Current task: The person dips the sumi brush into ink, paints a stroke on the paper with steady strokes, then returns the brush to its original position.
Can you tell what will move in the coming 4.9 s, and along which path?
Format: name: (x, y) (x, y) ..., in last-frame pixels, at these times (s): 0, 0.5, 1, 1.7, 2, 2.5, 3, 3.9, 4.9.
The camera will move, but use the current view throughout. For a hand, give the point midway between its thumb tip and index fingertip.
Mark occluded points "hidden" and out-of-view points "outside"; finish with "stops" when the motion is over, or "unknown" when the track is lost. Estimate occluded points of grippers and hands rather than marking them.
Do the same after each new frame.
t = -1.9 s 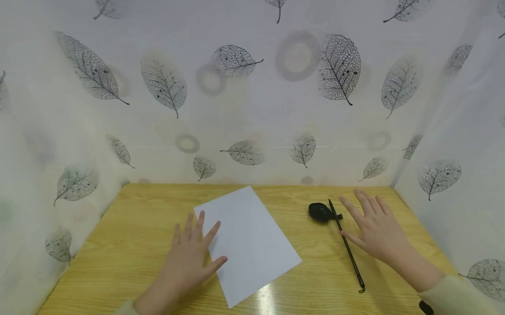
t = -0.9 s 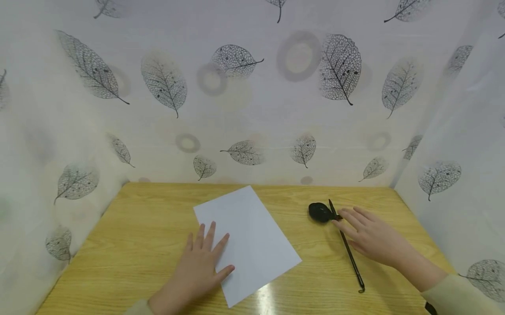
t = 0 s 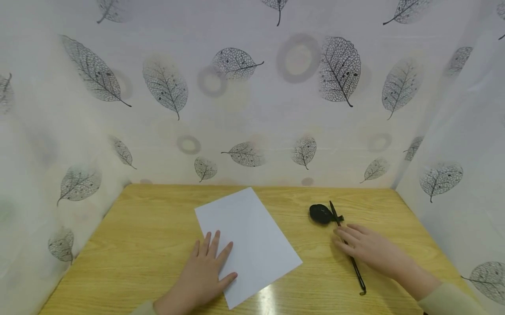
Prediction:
dark sumi brush: (348, 247) (348, 247) (347, 246) (343, 246) (342, 243) (342, 236) (345, 230) (345, 219) (362, 209)
right hand: (345, 244) (343, 248) (347, 250) (345, 249) (342, 248) (344, 241) (346, 232) (348, 217) (357, 207)

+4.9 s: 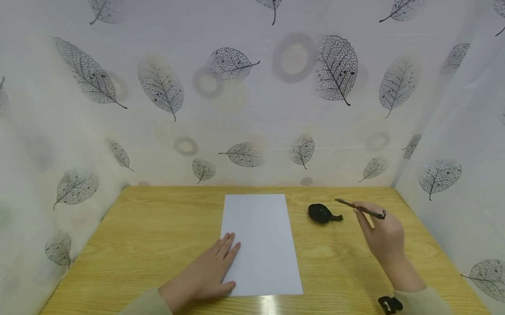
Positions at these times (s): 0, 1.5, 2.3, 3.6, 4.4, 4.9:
dark sumi brush: (361, 208) (367, 202) (362, 203) (373, 204) (378, 204) (382, 204)
right hand: (355, 207) (362, 202) (357, 203) (373, 201) (377, 200) (381, 201)

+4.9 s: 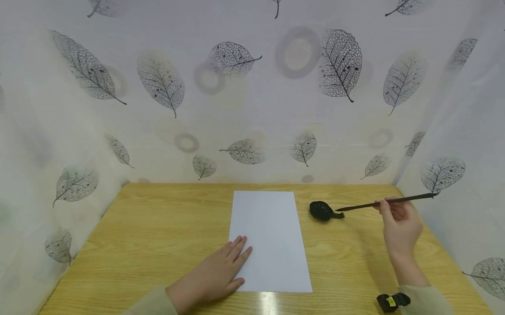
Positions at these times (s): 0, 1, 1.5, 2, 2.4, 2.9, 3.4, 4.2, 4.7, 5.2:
dark sumi brush: (385, 202) (383, 202) (383, 202) (380, 202) (387, 203) (384, 201) (378, 199) (363, 195) (347, 195) (333, 194)
right hand: (383, 199) (383, 199) (382, 199) (381, 198) (386, 200) (383, 197) (379, 196) (360, 192) (346, 192) (332, 192)

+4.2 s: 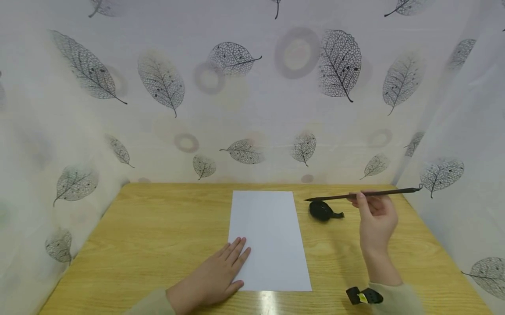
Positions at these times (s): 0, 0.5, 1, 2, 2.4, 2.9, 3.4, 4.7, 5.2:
dark sumi brush: (362, 194) (347, 195) (333, 194) (305, 200) (299, 204) (294, 206) (290, 208) (283, 210) (284, 211)
right hand: (360, 192) (346, 192) (332, 191) (305, 199) (298, 202) (293, 205) (288, 207) (281, 208) (281, 208)

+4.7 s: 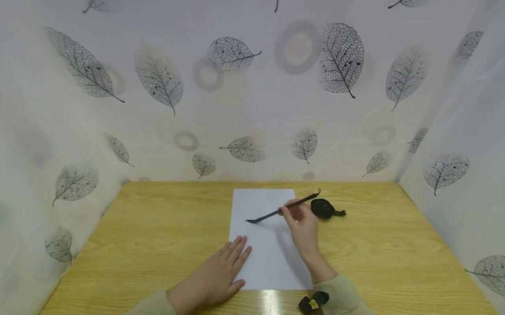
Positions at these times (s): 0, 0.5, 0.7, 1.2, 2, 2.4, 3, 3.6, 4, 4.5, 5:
dark sumi brush: (284, 209) (284, 209) (285, 209) (285, 208) (285, 208) (289, 207) (296, 207) (305, 207) (310, 208) (315, 208) (319, 211)
right hand: (282, 207) (282, 207) (283, 207) (283, 206) (283, 206) (287, 205) (294, 204) (303, 205) (308, 206) (312, 207) (317, 208)

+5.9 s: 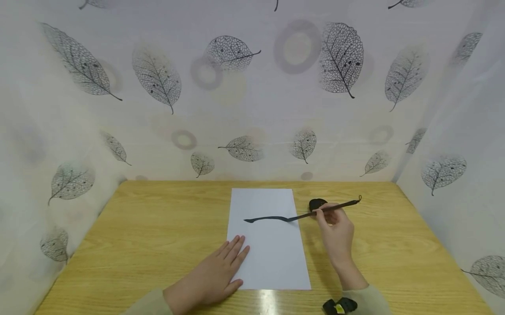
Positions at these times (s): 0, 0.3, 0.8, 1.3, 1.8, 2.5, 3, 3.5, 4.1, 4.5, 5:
dark sumi brush: (321, 211) (320, 213) (321, 214) (325, 210) (325, 206) (324, 207) (317, 214) (315, 221) (315, 227) (319, 226) (327, 230)
right hand: (317, 209) (317, 211) (317, 211) (322, 209) (319, 205) (318, 204) (313, 212) (313, 215) (314, 220) (320, 222) (328, 228)

